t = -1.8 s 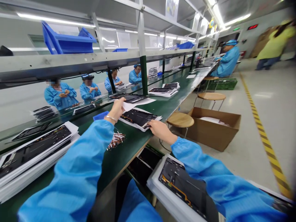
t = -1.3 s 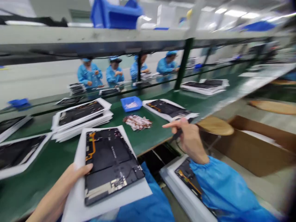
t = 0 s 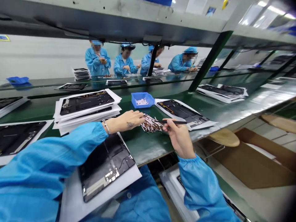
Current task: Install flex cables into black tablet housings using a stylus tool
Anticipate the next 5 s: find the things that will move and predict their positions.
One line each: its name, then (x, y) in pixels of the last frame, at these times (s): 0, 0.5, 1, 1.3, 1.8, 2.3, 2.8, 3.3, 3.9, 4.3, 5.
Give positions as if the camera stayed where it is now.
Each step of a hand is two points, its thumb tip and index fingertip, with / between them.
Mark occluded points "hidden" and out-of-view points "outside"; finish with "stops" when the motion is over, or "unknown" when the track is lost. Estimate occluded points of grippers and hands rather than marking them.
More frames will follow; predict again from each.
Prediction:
black stylus tool: (173, 122) (175, 121) (176, 121) (177, 122) (178, 121) (181, 121) (174, 124) (133, 149) (98, 166) (107, 160) (97, 158)
thin copper flex cable: hidden hidden hidden hidden (141, 110) (150, 99) (160, 107) (116, 132) (70, 162) (69, 153) (91, 152)
left hand: (139, 124)/(140, 124) (145, 121)/(145, 123) (142, 115)/(143, 116) (144, 114)/(144, 117) (142, 108)/(142, 111) (149, 108)/(153, 110) (155, 112)/(163, 113) (110, 150)/(111, 148) (76, 166)/(79, 170) (76, 161)/(76, 166) (87, 164)/(85, 167)
right hand: (166, 119)/(163, 120) (168, 118)/(165, 119) (170, 118)/(166, 119) (170, 118)/(166, 119) (173, 117)/(168, 118) (174, 118)/(167, 119) (164, 124)/(161, 130) (119, 153)/(122, 160) (88, 169)/(87, 172) (102, 157)/(102, 163) (86, 165)/(94, 165)

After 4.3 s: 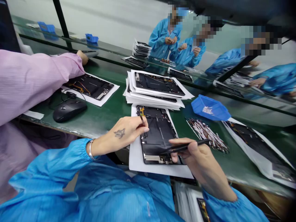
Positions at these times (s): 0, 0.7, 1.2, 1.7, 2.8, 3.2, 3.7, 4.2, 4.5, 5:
black stylus tool: (185, 147) (167, 138) (168, 137) (169, 135) (161, 133) stops
thin copper flex cable: (142, 119) (154, 128) (158, 127) (158, 119) (149, 128) stops
left hand: (147, 129)/(145, 132) (149, 135)/(145, 137) (151, 135)/(147, 137) (151, 131)/(145, 130) (136, 142)/(144, 141) stops
right hand: (186, 142)/(169, 144) (159, 138)/(157, 140) (158, 138)/(155, 139) (159, 133)/(158, 137) (155, 131)/(155, 136) stops

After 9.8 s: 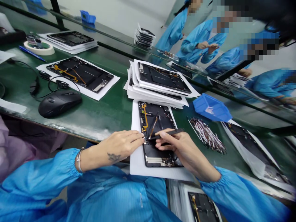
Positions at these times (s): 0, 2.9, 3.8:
black tablet housing on white sheet: (158, 129) hidden (195, 75)
black tablet housing on white sheet: (251, 147) (251, 147) (260, 142)
black stylus tool: (166, 134) (216, 148) hidden
right hand: (158, 132)/(157, 135) (219, 146)/(201, 140) (265, 169)/(267, 164)

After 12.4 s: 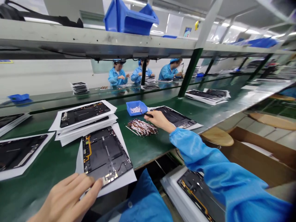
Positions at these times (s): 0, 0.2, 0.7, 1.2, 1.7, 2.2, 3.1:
black tablet housing on white sheet: (105, 155) (105, 159) (103, 163) stops
black stylus tool: (149, 115) (148, 112) (131, 122) (125, 128) (130, 133) (116, 144) (114, 142)
thin copper flex cable: hidden (139, 109) (118, 118) (113, 127) (93, 137) (97, 135) (98, 134)
left hand: (85, 189)/(101, 184) (87, 174)/(99, 168) (101, 145)/(107, 144) (105, 138)/(108, 136) (89, 138)/(89, 144) (95, 136)/(99, 133) (102, 155)/(102, 159)
right hand: (145, 117)/(147, 120) (138, 115)/(142, 119) (116, 126)/(119, 130) (110, 128)/(111, 131) (115, 135)/(113, 130) (101, 149)/(106, 154) (95, 149)/(98, 150)

